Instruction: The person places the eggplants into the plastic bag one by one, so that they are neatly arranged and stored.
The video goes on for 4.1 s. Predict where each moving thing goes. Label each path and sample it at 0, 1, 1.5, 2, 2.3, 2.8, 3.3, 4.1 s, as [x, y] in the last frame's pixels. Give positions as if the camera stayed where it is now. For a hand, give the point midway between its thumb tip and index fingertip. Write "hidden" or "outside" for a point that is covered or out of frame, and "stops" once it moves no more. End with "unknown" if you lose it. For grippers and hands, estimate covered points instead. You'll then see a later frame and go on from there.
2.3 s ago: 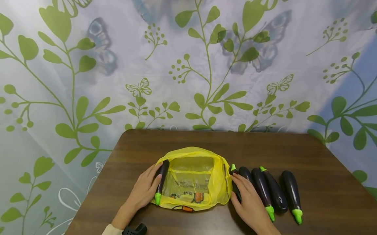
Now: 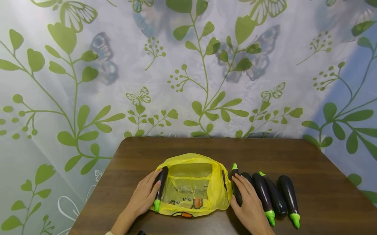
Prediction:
dark purple eggplant with green stem: [237, 185] [233, 184] [230, 184] [228, 184] [227, 183] [222, 182] [217, 182] [209, 181]
right hand: [236, 187] [233, 185] [230, 185] [228, 185] [227, 184] [222, 181] [218, 181] [209, 183]

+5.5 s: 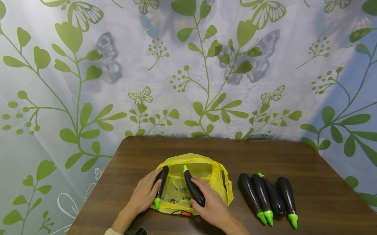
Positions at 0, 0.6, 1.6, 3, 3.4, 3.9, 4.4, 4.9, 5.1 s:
dark purple eggplant with green stem: [194, 187] [188, 186] [179, 186] [172, 188] stops
right hand: [193, 189] [186, 188] [177, 187] [171, 190] [170, 192] [169, 193] [170, 194] [173, 192] [176, 192]

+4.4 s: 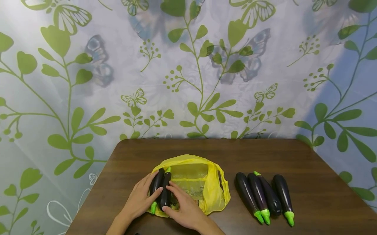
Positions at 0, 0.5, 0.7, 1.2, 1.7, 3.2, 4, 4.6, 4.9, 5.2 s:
right hand: [165, 197] [168, 195] [172, 195] [176, 196] [180, 195] [197, 183] [211, 176] [219, 173] [222, 172] [225, 172]

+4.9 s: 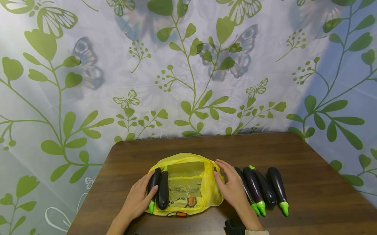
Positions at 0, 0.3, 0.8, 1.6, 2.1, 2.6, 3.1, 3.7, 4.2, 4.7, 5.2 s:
dark purple eggplant with green stem: [246, 187] [246, 187] [246, 187] [246, 187] [242, 187] [242, 187] [242, 187] [241, 187] [240, 187] stops
right hand: [218, 168] [220, 168] [225, 167] [229, 167] [233, 168] [234, 170] [234, 171] [234, 173] [233, 173] [233, 170] [232, 169]

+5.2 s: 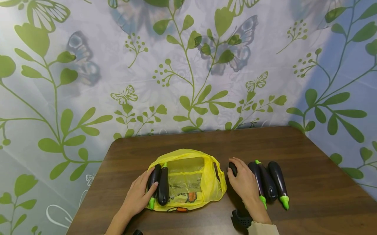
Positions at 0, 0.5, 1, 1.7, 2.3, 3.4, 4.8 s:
dark purple eggplant with green stem: [237, 181] [236, 182] [234, 184] [233, 185] hidden [231, 186] [231, 186]
right hand: [232, 164] [229, 166] [227, 167] [225, 169] unknown

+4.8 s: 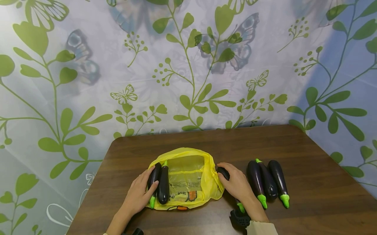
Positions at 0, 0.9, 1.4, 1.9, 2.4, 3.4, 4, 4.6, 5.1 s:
dark purple eggplant with green stem: [231, 185] [231, 185] [230, 185] [230, 185] [230, 185] [230, 185] [231, 183] [230, 177] [224, 176]
right hand: [220, 170] [220, 170] [219, 171] [218, 171] [218, 171] [218, 171] [223, 166] [228, 159] [226, 157]

